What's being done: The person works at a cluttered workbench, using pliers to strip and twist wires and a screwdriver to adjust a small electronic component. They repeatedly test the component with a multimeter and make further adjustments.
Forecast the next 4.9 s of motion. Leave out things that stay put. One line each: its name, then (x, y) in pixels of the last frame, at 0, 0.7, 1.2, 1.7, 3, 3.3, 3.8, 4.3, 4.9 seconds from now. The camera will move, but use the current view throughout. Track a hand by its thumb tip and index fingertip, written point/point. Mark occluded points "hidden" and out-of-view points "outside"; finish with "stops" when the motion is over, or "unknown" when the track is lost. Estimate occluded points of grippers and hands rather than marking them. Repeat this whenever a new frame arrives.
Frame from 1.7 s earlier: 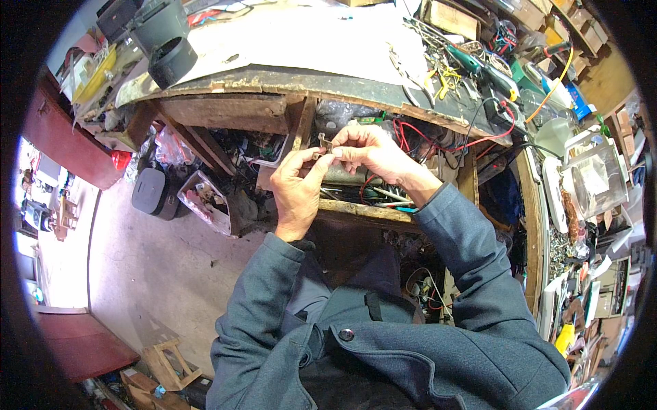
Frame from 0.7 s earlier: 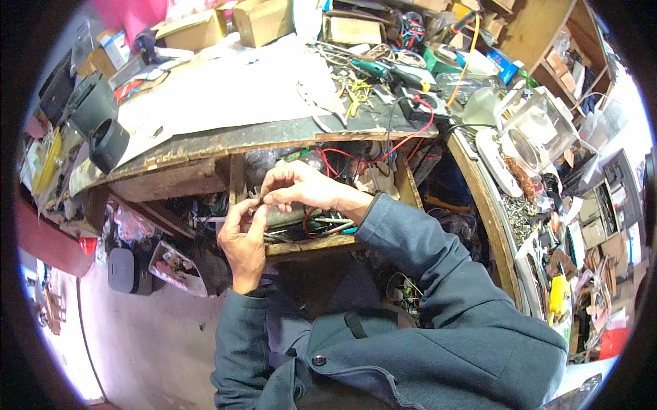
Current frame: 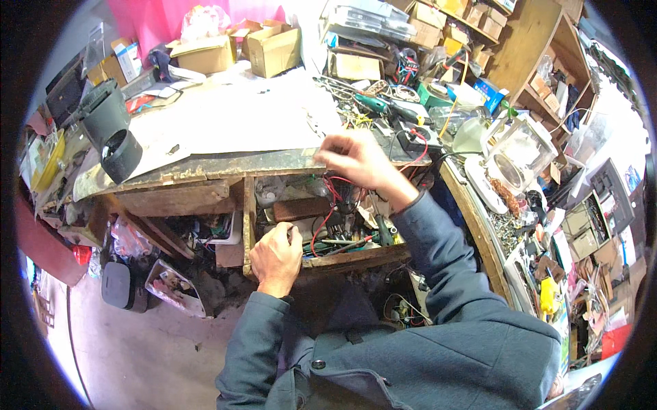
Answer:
large white paper sheet: (231, 121) (231, 121) (228, 126) (226, 123) (220, 124) (222, 125) (215, 126) (227, 120) (227, 120)
left hand: (296, 229)/(288, 226) (298, 229)/(292, 230) (296, 230)/(290, 232) (296, 230)/(290, 234) (296, 231)/(289, 234) (296, 233)/(291, 234) (297, 232)/(291, 235) (298, 229)/(292, 232) (298, 225)/(285, 212)
right hand: (319, 158)/(323, 158) (349, 100)/(345, 100) (319, 114)/(322, 115) (297, 130)/(319, 130) (309, 126)/(313, 128) (318, 111)/(316, 109) (324, 94)/(325, 94) (331, 73)/(332, 76) (305, 214)/(307, 201)

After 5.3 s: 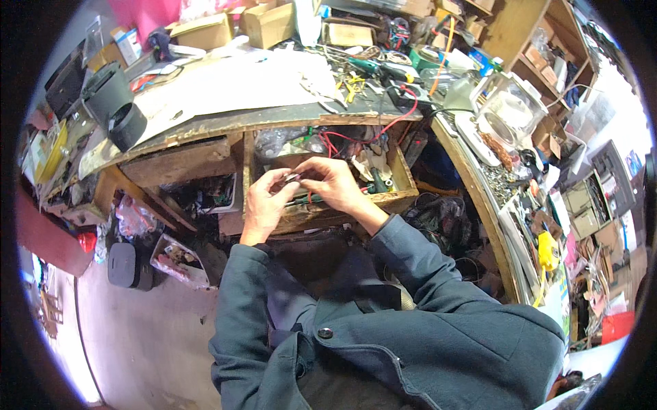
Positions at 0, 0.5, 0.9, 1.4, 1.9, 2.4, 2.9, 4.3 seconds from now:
small metal electrical component: (292, 178) (279, 172) (277, 173) (276, 173) (272, 177) (273, 176) (270, 177) (275, 182)
pair of red and black multimeter probes: (337, 195) (337, 195) (324, 190) (327, 162) (309, 148) (313, 148) (315, 146) (367, 81)
green, black and yellow electric screwdriver: (382, 71) (382, 71) (382, 71) (382, 71) (382, 71) (382, 71) (382, 71) (356, 83)
left hand: (296, 185)/(290, 171) (283, 177)/(280, 169) (279, 177)/(276, 168) (277, 175)/(274, 168) (265, 169)/(275, 175) (264, 169)/(274, 176) (261, 168)/(272, 176) (270, 170)/(278, 177)
right hand: (300, 182)/(298, 171) (360, 164)/(361, 161) (340, 198)/(333, 191) (321, 155)/(325, 159) (319, 133)/(313, 134) (314, 137)/(311, 141) (311, 137)/(309, 143) (364, 97)/(383, 92)

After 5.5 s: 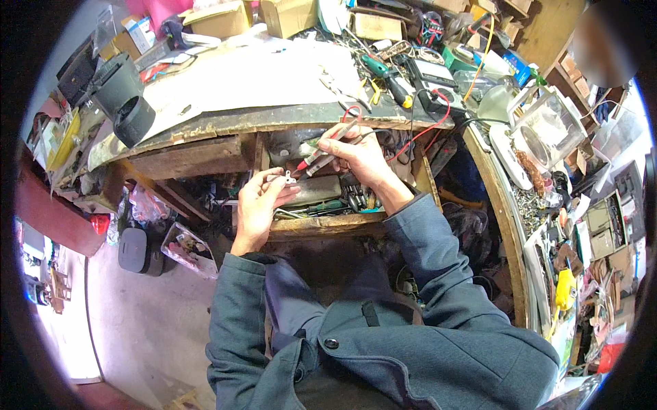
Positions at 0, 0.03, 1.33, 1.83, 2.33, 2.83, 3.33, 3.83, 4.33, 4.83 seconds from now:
small metal electrical component: (288, 178) (290, 177) (291, 181) (277, 178) (279, 169) (281, 172) (283, 173) (301, 183) stops
pair of red and black multimeter probes: (325, 153) (326, 152) (323, 155) (329, 145) (395, 147) (381, 162) stops
left hand: (279, 177)/(283, 170) (280, 177)/(283, 169) (283, 179)/(286, 174) (276, 178)/(274, 170) (279, 177)/(276, 164) (281, 176)/(283, 167) (281, 176)/(284, 168) (294, 187)/(296, 176) stops
right hand: (324, 141)/(324, 144) (323, 142)/(323, 145) (320, 149)/(320, 150) (331, 134)/(329, 138) (398, 155)/(406, 148) (404, 155)/(406, 136) (334, 190)/(332, 185) (311, 183)/(309, 185) stops

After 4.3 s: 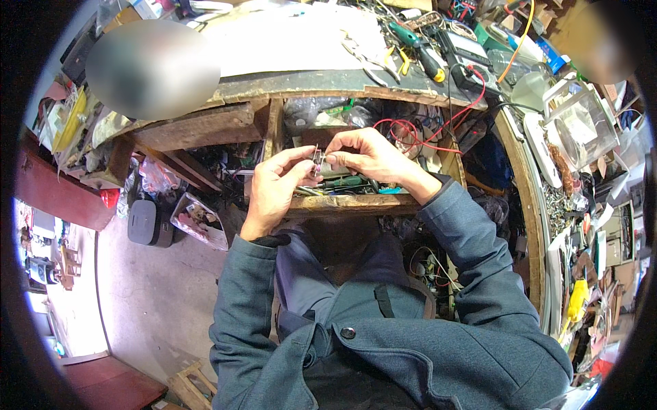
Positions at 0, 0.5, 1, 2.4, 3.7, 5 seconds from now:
small metal electrical component: (317, 159) (317, 159) (296, 147) (286, 162) (297, 159) (314, 147)
thin metal needle file: hidden hidden hidden (319, 205) (319, 205) (330, 180)
left hand: (308, 163)/(313, 150) (308, 163)/(313, 149) (297, 162)/(291, 145) (285, 173)/(279, 156) (295, 171)/(289, 152) (310, 155)/(309, 146)
right hand: (329, 159)/(327, 162) (328, 162)/(328, 163) (365, 164)/(364, 157) (365, 205)/(368, 204) (355, 207)/(330, 207) (350, 194)/(345, 193)

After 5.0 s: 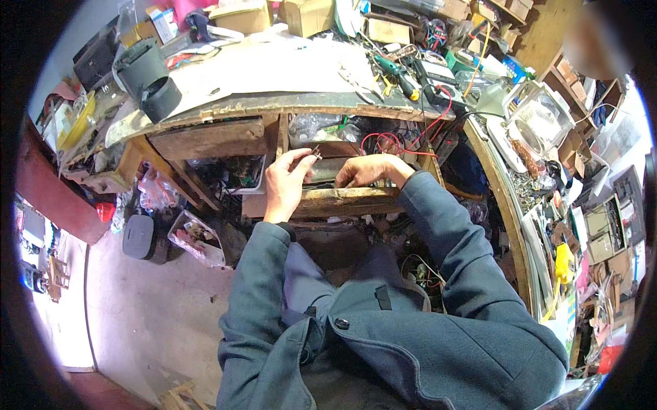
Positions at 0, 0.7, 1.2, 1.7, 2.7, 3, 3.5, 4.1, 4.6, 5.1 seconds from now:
small metal electrical component: (315, 154) (301, 187) stops
thin metal needle file: (326, 186) (338, 176) (317, 190) (314, 192) (313, 190) (308, 190) (307, 189) (311, 188) stops
left hand: (312, 159)/(311, 154) (295, 193)/(292, 184) stops
right hand: (344, 197)/(339, 198) (349, 183)/(346, 176) (331, 200)/(326, 191) (330, 200)/(326, 195) (327, 203)/(327, 198) (316, 199)/(322, 196) (319, 195)/(318, 191) (321, 191)/(323, 186) (330, 199)/(332, 196) (329, 199)/(331, 197)

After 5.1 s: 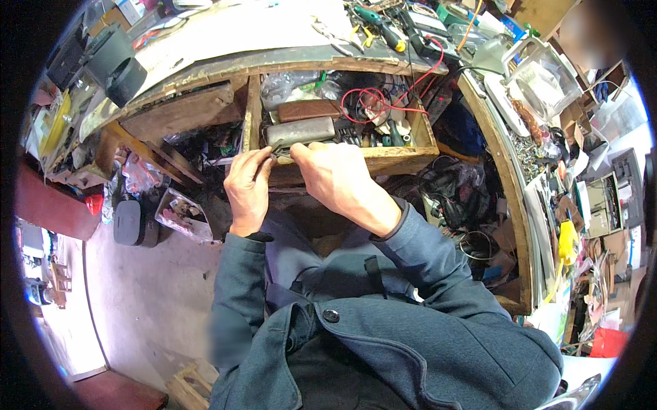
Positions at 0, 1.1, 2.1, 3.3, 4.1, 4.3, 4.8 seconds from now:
right hand: (306, 164)/(308, 161) (287, 158)/(289, 154) (295, 159)/(297, 153) (287, 162)/(291, 155) (297, 163)/(299, 158) (291, 160)/(293, 154) (294, 158)/(297, 154)

